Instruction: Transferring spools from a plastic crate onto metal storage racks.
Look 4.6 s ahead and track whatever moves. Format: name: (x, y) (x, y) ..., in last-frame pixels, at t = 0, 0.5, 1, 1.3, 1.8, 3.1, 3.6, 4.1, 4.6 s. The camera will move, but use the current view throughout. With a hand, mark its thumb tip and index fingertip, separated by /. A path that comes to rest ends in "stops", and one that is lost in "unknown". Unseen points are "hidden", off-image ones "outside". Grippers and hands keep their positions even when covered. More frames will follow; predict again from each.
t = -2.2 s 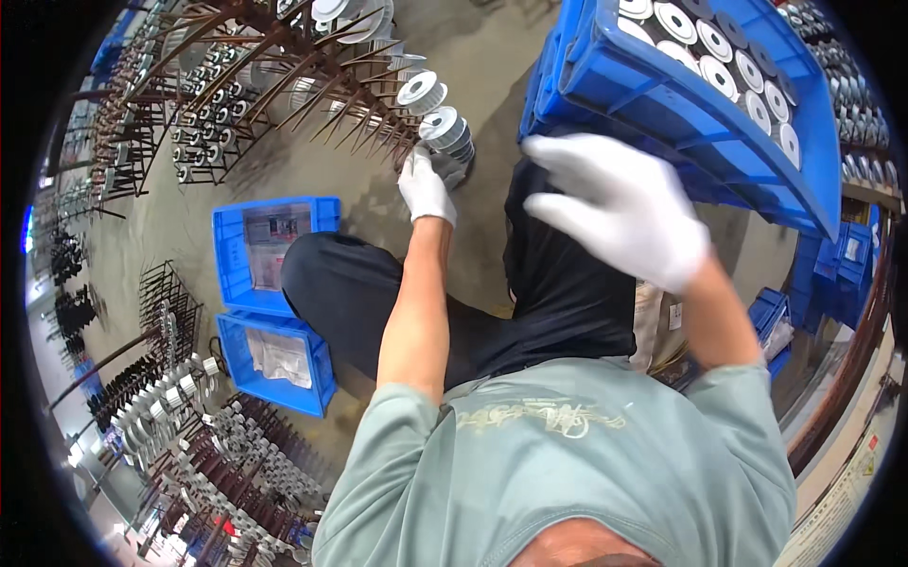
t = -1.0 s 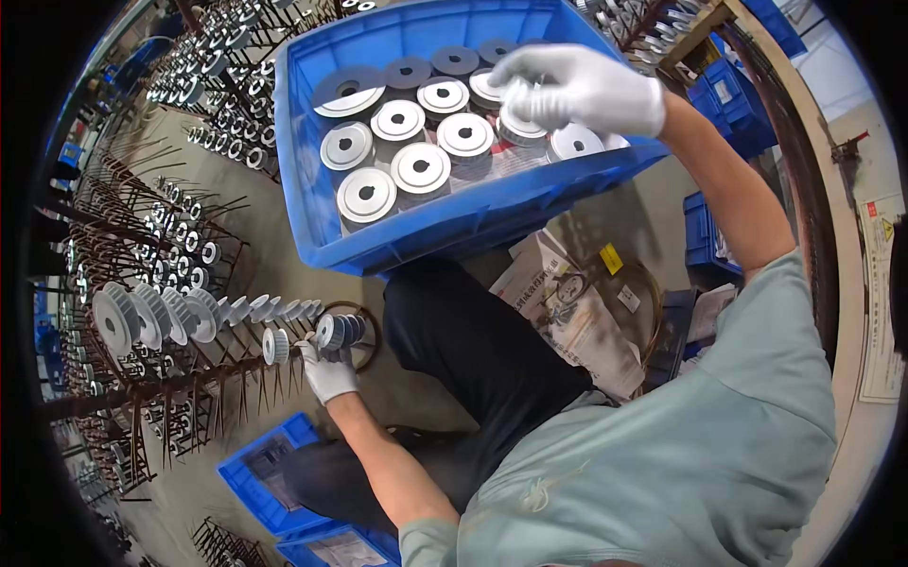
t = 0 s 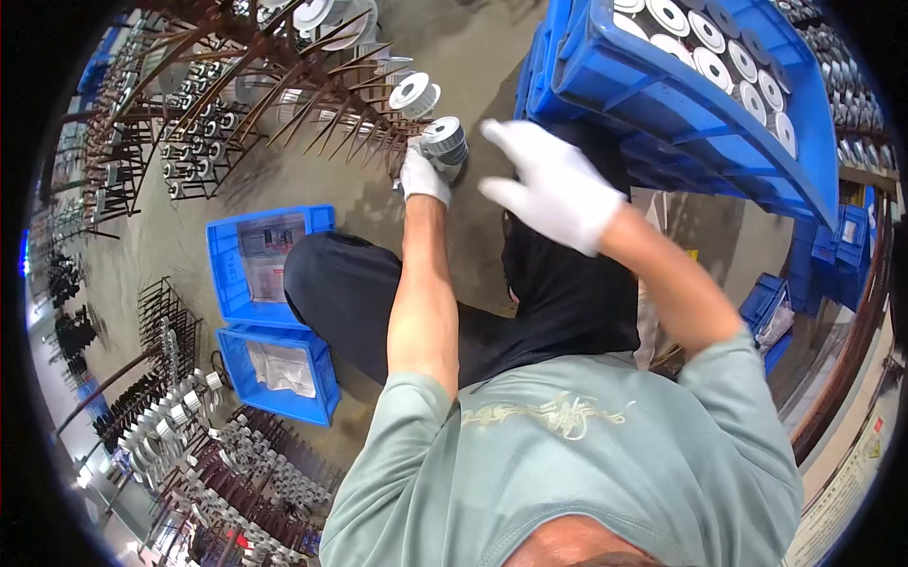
silver toothed spool: (443, 137) (459, 118) (842, 106) (717, 102) (696, 112) (694, 122) stops
left hand: (409, 146)/(423, 134) (420, 132)/(434, 124) (405, 135)/(419, 136) (412, 134)/(427, 146) (389, 145)/(407, 148) (388, 158)/(402, 154) (415, 171)/(417, 163) (406, 169)/(399, 158) (393, 182)/(390, 166)
right hand: (500, 184)/(493, 132) (435, 141)/(448, 135) (823, 119)/(793, 60) (726, 123)/(708, 83) (704, 134)/(690, 102) (701, 111)/(703, 110) (702, 106)/(705, 108) (703, 118)/(698, 114) (718, 88)/(720, 74)

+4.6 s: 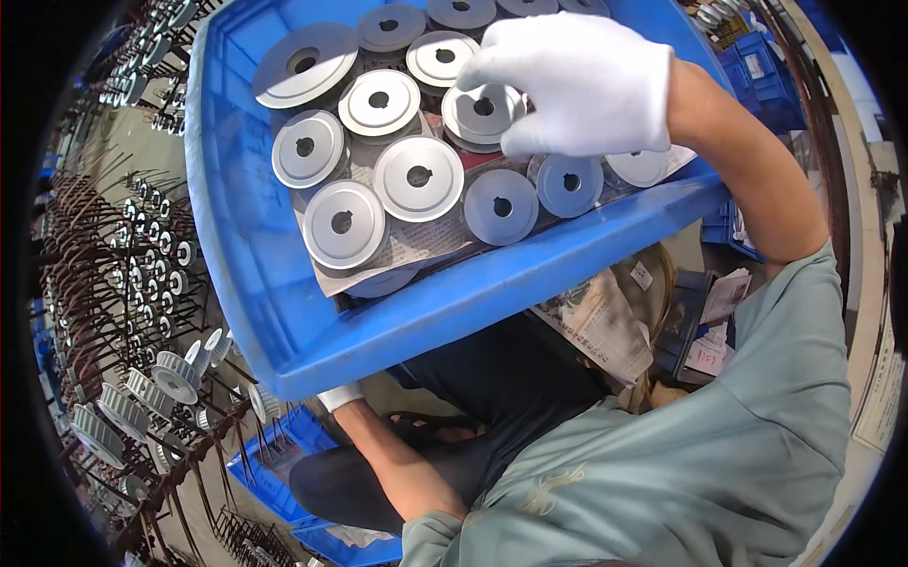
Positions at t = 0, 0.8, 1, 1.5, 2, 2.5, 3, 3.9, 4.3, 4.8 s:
silver toothed spool: (482, 109) (481, 109) (476, 74) (467, 45) (458, 122) (434, 301) (481, 457) (411, 552) (419, 557) (438, 549)
left hand: (334, 347)/(322, 335) (318, 349)/(308, 334) (317, 349)/(308, 334) (315, 370)/(323, 363) (386, 366)/(219, 276) (513, 387)/(342, 254) (521, 499)/(431, 424) outside/(378, 542) outside/(388, 546) outside/(415, 529)
right hand: (506, 118)/(500, 90) (500, 128)/(498, 93) (485, 99)/(489, 77) (470, 83)/(416, 36) (487, 139)/outside (532, 326)/(397, 170) (581, 398)/(506, 441) (457, 527)/(415, 514) (440, 511)/(418, 501) (448, 520)/(431, 508)

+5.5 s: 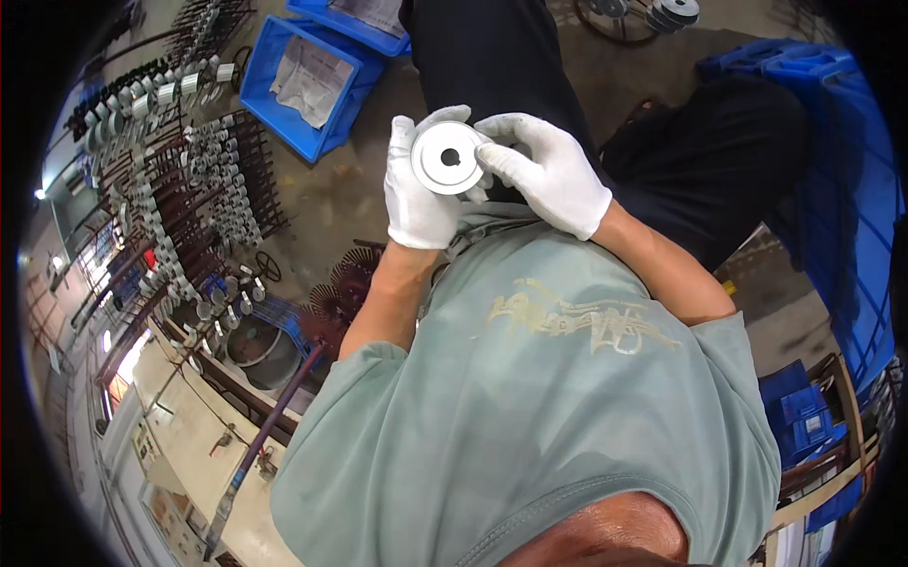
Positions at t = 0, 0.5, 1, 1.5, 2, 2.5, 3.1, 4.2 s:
silver toothed spool: (448, 157) (476, 175) (483, 179) (504, 189) (473, 156) (511, 129) (509, 143) hidden
left hand: (397, 120)/(466, 116) (432, 132)/(491, 130) (444, 125)/(513, 135) (472, 125)/(522, 133) (431, 99)/(507, 97) (522, 131)/(482, 61) (550, 191)/(471, 74) (648, 112)/(668, 63)
right hand: (489, 154)/(485, 145) (501, 144)/(514, 151) (507, 155)/(527, 165) (513, 158)/(538, 153) (557, 155)/(562, 134) (553, 131)/(524, 118) (569, 126)/(512, 119) unknown

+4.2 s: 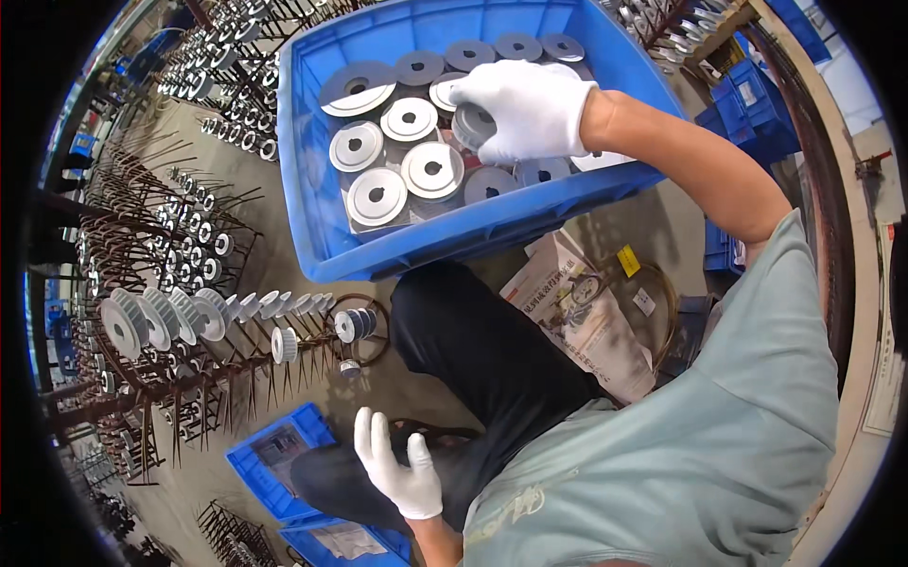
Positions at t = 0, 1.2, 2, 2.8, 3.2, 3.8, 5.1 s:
silver toothed spool: (475, 125) (514, 116) stops
newspaper sheet: (582, 309) (582, 309) (582, 309) (567, 307) (669, 250) (700, 264) (630, 336)
left hand: (417, 435)/(381, 416) (395, 446)/(367, 423) (402, 444)/(380, 426) (402, 459)/(382, 434) (570, 342)/(543, 299) (649, 328)/(654, 298) (475, 423)/(442, 387)
right hand: (493, 139)/(467, 99) (429, 118)/(437, 105) (535, 84)/(513, 83) (586, 268)/(593, 266) (725, 239)/(718, 235) (778, 265)/(756, 244) (766, 322)/(766, 283)

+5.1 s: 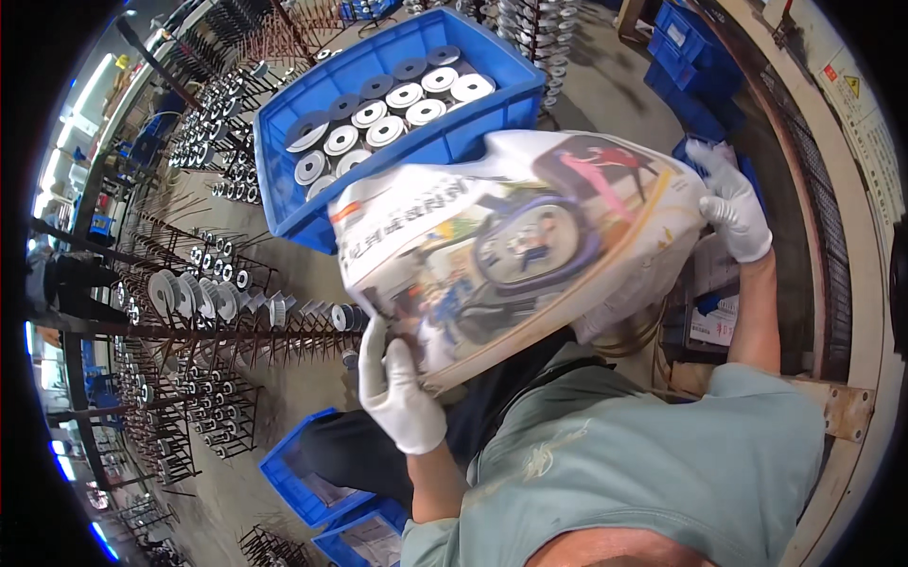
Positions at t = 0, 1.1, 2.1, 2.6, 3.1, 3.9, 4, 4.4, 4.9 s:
silver toothed spool: (440, 79) (440, 79) (438, 82) (431, 82) (363, 317) (391, 437) (391, 437) (397, 442) (398, 445)
newspaper sheet: (518, 248) (462, 322) (398, 347) stops
left hand: (398, 343)/(371, 318) (366, 405)/(368, 402) (457, 334)/(427, 297) (409, 346)/(382, 318) (312, 371)/(338, 314) (343, 471)/(358, 422) (344, 474)/(361, 424) (356, 468)/(365, 425) (358, 463)/(368, 428)
right hand: (698, 209)/(687, 175) (490, 203)/(492, 192) (458, 100)/(450, 84) (451, 91)/(437, 73) (400, 318)/(327, 281) (394, 398)/(392, 409) (395, 401)/(394, 411) (393, 413)/(401, 415) (396, 417)/(405, 413)

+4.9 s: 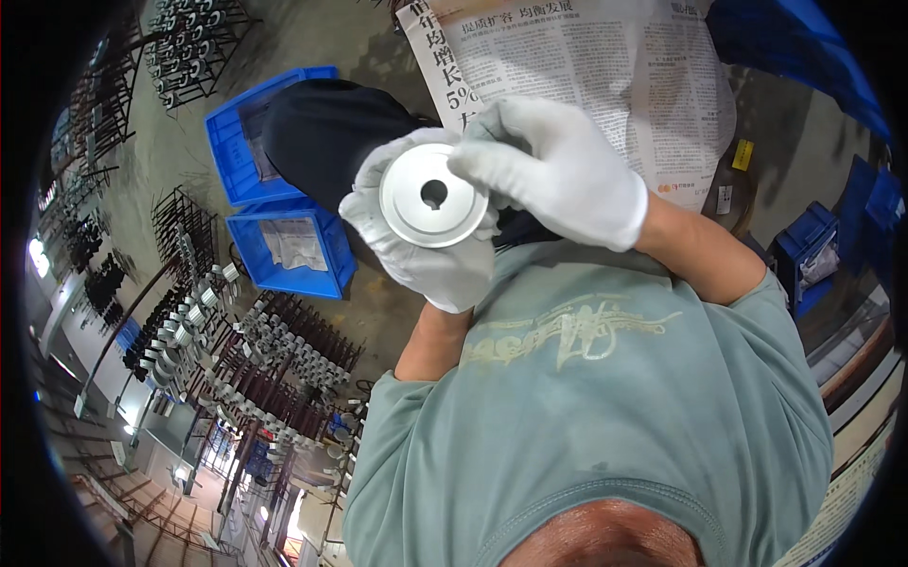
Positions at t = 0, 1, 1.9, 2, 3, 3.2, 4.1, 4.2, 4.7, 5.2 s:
silver toothed spool: (433, 194) (444, 182) (515, 221) (483, 184) (475, 177) (486, 143) (549, 127) (556, 129) hidden hidden
left hand: (359, 198)/(407, 144) (353, 152)/(426, 138) (448, 127)/(516, 136) (410, 115)/(495, 127) (370, 121)/(487, 122) (428, 98)/(500, 82) (554, 166)/(519, 84) (559, 162)/(535, 79) (442, 81)/(391, 46) (438, 101)/(401, 66)
right hand: (470, 159)/(478, 157) (504, 121)/(504, 147) (493, 186)/(504, 147) (513, 158)/(517, 114) (522, 185)/(517, 101) (511, 198)/(495, 90) (559, 182)/(569, 58) (553, 179)/(558, 67) unknown

